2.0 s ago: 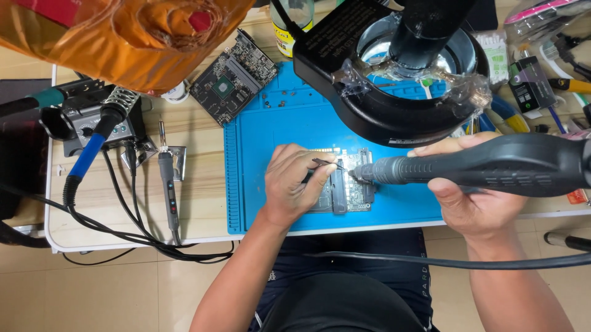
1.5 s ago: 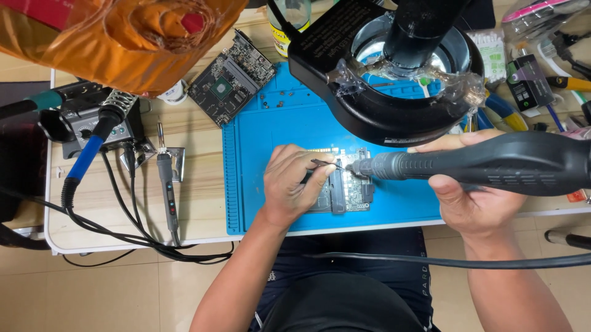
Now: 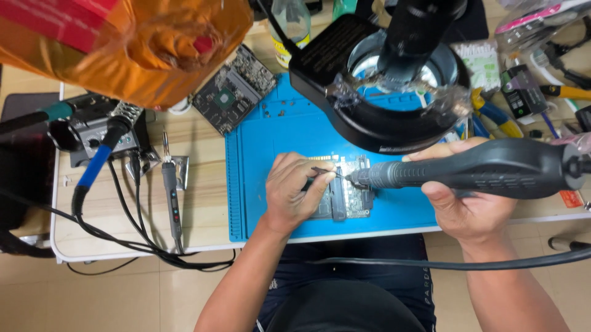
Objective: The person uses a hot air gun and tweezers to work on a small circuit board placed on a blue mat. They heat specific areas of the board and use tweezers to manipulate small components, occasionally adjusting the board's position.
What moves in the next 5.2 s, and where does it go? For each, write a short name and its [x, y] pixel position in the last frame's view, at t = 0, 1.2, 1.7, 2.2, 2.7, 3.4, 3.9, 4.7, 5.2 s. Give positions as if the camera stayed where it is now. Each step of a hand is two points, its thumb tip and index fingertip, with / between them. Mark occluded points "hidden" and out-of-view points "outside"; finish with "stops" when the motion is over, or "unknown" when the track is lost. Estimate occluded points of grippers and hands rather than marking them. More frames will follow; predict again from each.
black hot air gun: [473, 171] [459, 169] [459, 168] [459, 169] [466, 165] [463, 167] [465, 167] [459, 169] [460, 170]
right hand: [426, 183]/[440, 154] [425, 184]/[426, 160] [424, 184]/[420, 163] [423, 184]/[425, 160] [424, 179]/[418, 162] [424, 183]/[442, 148] [422, 183]/[438, 150] [423, 184]/[414, 166] [423, 183]/[416, 164]

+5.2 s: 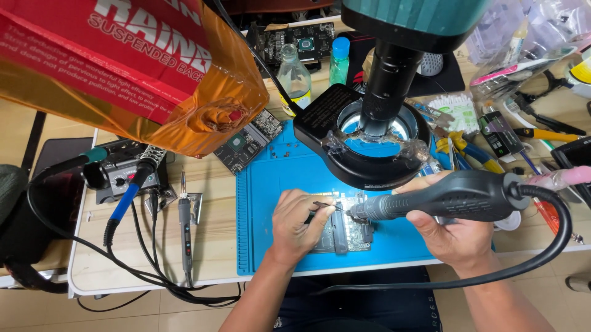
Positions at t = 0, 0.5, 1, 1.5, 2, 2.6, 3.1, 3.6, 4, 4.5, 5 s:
black hot air gun: [440, 200] [441, 198] [439, 196] [450, 191] [446, 198] [443, 204] [443, 200] [447, 203] [446, 204] [447, 199] [446, 204]
right hand: [410, 212]/[404, 196] [411, 211]/[405, 195] [411, 210]/[403, 194] [415, 205]/[428, 187] [409, 214]/[427, 186] [400, 218]/[408, 191] [405, 217]/[416, 188] [410, 218]/[434, 182] [409, 219]/[429, 182] [409, 216]/[414, 189] [404, 218]/[409, 193]

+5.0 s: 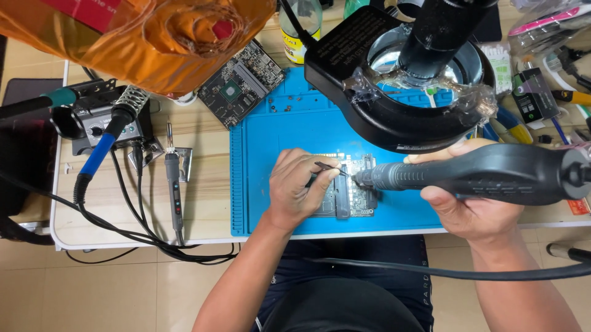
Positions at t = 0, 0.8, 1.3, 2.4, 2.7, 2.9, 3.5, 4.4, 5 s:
black hot air gun: [475, 174] [463, 173] [462, 173] [463, 167] [461, 168] [461, 167] [463, 168] [463, 163] [460, 156]
right hand: [423, 188]/[431, 159] [422, 191]/[431, 161] [426, 188]/[418, 164] [428, 183]/[418, 164] [430, 185]/[418, 163] [428, 184]/[417, 163] [428, 185]/[417, 164] [432, 179]/[422, 161] [433, 175]/[432, 154]

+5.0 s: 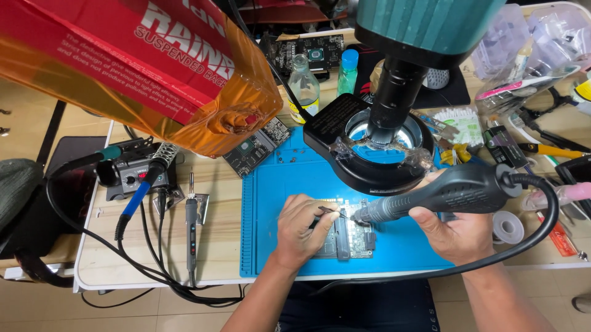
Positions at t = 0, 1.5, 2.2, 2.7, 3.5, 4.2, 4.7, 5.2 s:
right hand: [415, 212]/[415, 195] [420, 209]/[425, 191] [420, 209]/[423, 192] [417, 211]/[420, 194] [419, 209]/[424, 192] [420, 209]/[427, 194] [417, 212]/[421, 200] [415, 216]/[412, 198]

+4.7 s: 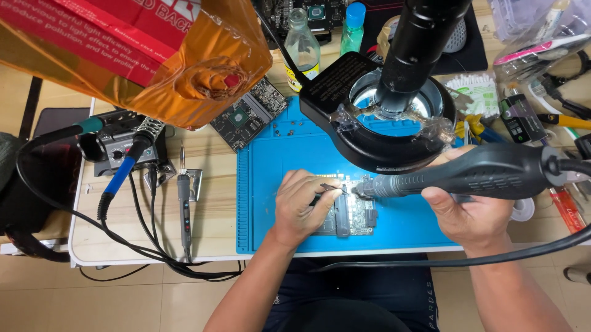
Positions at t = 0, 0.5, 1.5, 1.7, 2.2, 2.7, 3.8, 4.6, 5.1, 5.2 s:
black hot air gun: [459, 176] [454, 180] [453, 187] [450, 191] [447, 191] [449, 190] [447, 188] stops
right hand: [426, 191]/[431, 177] [424, 195]/[421, 176] [417, 203]/[440, 165] [414, 205]/[434, 167] [410, 206]/[407, 183] [415, 207]/[435, 168] [416, 204]/[409, 182] stops

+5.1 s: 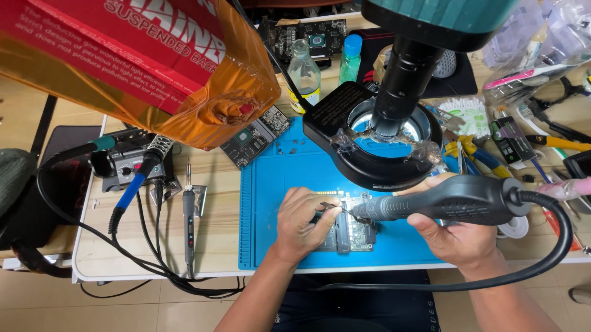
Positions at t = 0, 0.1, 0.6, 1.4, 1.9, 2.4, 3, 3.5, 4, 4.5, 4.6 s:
right hand: [412, 220]/[409, 197] [410, 220]/[409, 198] [412, 219]/[419, 193] [414, 217]/[408, 197] [416, 217]/[407, 195] [415, 215]/[407, 196] [417, 212]/[412, 195] [416, 213]/[414, 194] [420, 210]/[429, 191] stops

